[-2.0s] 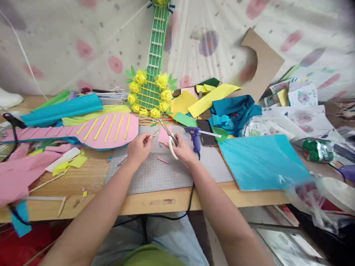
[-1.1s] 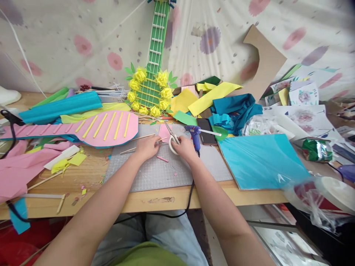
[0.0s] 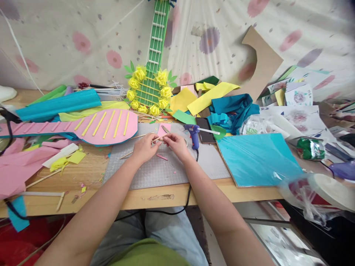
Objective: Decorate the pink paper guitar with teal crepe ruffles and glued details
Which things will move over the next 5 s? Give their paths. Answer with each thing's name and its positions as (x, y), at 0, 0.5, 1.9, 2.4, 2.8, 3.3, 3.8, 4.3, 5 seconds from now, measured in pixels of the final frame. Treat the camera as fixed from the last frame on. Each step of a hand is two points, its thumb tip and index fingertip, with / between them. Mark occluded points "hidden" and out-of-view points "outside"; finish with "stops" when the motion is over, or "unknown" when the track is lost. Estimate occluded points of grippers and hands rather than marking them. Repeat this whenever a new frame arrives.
white-handled scissors: (171, 135) (171, 135) (172, 137) (175, 133) (162, 143) (160, 143) stops
short wooden stick: (159, 138) (161, 138) (154, 137) (151, 133) (151, 131) (151, 132) stops
left hand: (160, 141)/(159, 139) (158, 140)/(162, 138) (153, 139)/(152, 142) (148, 132)/(148, 134) (148, 134)/(148, 137) (149, 134)/(149, 136) (150, 136)/(150, 139) stops
right hand: (164, 138)/(163, 139) (165, 139)/(170, 132) (172, 142)/(177, 137) (170, 135)/(174, 130) (157, 148)/(165, 146) (155, 147)/(162, 146) (156, 150)/(162, 147) (157, 151)/(161, 146) (159, 147)/(160, 143)

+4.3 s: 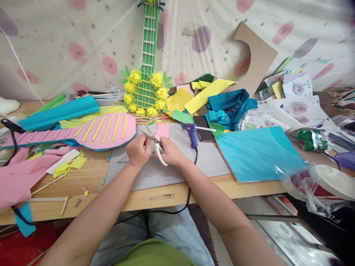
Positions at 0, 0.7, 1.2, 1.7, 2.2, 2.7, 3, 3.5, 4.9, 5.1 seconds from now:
right hand: (156, 152)/(159, 147) (157, 148)/(158, 144) (157, 148)/(159, 144) (158, 148)/(158, 144) (157, 148)/(158, 144) (157, 149)/(159, 146) (157, 148)/(159, 146) (157, 148)/(158, 145) (160, 146)/(162, 147) (161, 146)/(162, 146)

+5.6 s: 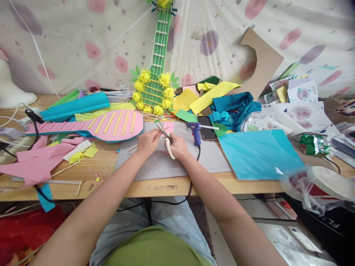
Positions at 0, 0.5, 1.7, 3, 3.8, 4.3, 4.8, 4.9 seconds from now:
left hand: (160, 133)/(162, 133) (158, 134)/(160, 137) (158, 135)/(159, 140) (159, 135)/(158, 142) stops

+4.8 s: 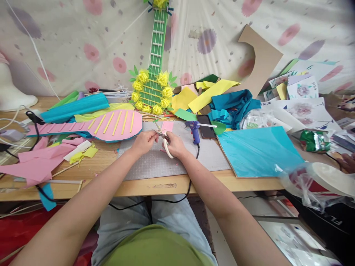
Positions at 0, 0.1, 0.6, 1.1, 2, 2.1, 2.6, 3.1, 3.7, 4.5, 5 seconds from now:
white-handled scissors: (165, 139) (165, 139) (165, 138) (165, 138) (167, 136) (167, 136) (167, 135) (167, 135) (166, 137) (178, 135) (174, 132)
left hand: (157, 136)/(157, 142) (157, 135)/(156, 142) (156, 134)/(156, 139) (157, 134)/(156, 142) (156, 132)/(158, 138) (156, 132)/(158, 138) (155, 131)/(155, 139) (157, 131)/(156, 139) (156, 136)/(154, 141) (148, 123)/(151, 124) (146, 106)/(148, 98)
right hand: (165, 144)/(165, 141) (164, 143)/(165, 142) (164, 144)/(166, 143) (165, 143)/(166, 142) (165, 140)/(168, 139) (164, 140)/(167, 139) (166, 137)/(169, 137) (167, 135)/(170, 136) (166, 139)/(170, 137) (174, 135)/(176, 136) (174, 134)/(174, 135)

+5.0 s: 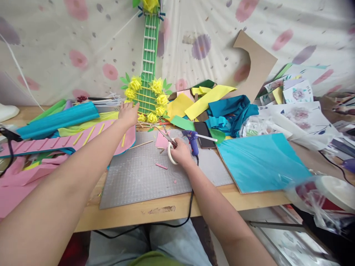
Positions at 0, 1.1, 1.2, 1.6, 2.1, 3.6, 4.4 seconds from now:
white-handled scissors: (171, 143) (168, 148) (171, 145) (166, 150) (163, 154) stops
left hand: (139, 116)/(142, 107) (144, 140)/(145, 142) (146, 140)/(147, 143) (150, 146)/(150, 145) (151, 148)/(152, 146) (152, 147)/(151, 149) (153, 147)/(152, 149)
right hand: (171, 146)/(172, 147) (167, 151)/(169, 147) (169, 147)/(171, 147) (161, 152)/(167, 151) (157, 157)/(164, 155) stops

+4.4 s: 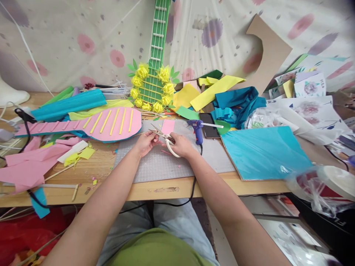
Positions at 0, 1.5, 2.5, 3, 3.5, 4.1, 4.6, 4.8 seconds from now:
white-handled scissors: (168, 140) (176, 132) (172, 126) stops
small pink paper-wrapped stick: (166, 152) (166, 152) (166, 152) (166, 152) (166, 153) (157, 133) hidden hidden
left hand: (159, 133)/(158, 135) (157, 132)/(156, 131) (162, 139)/(162, 138) (159, 141)/(160, 138) (170, 154)/(166, 152) (157, 134)/(156, 134) (155, 122)/(156, 122) (155, 122)/(155, 119)
right hand: (163, 144)/(169, 142) (175, 136)/(179, 134) (175, 128)/(174, 127) (175, 132)/(173, 131) (170, 136)/(167, 137) (173, 130)/(173, 138) (172, 131)/(172, 137) (174, 131)/(173, 135)

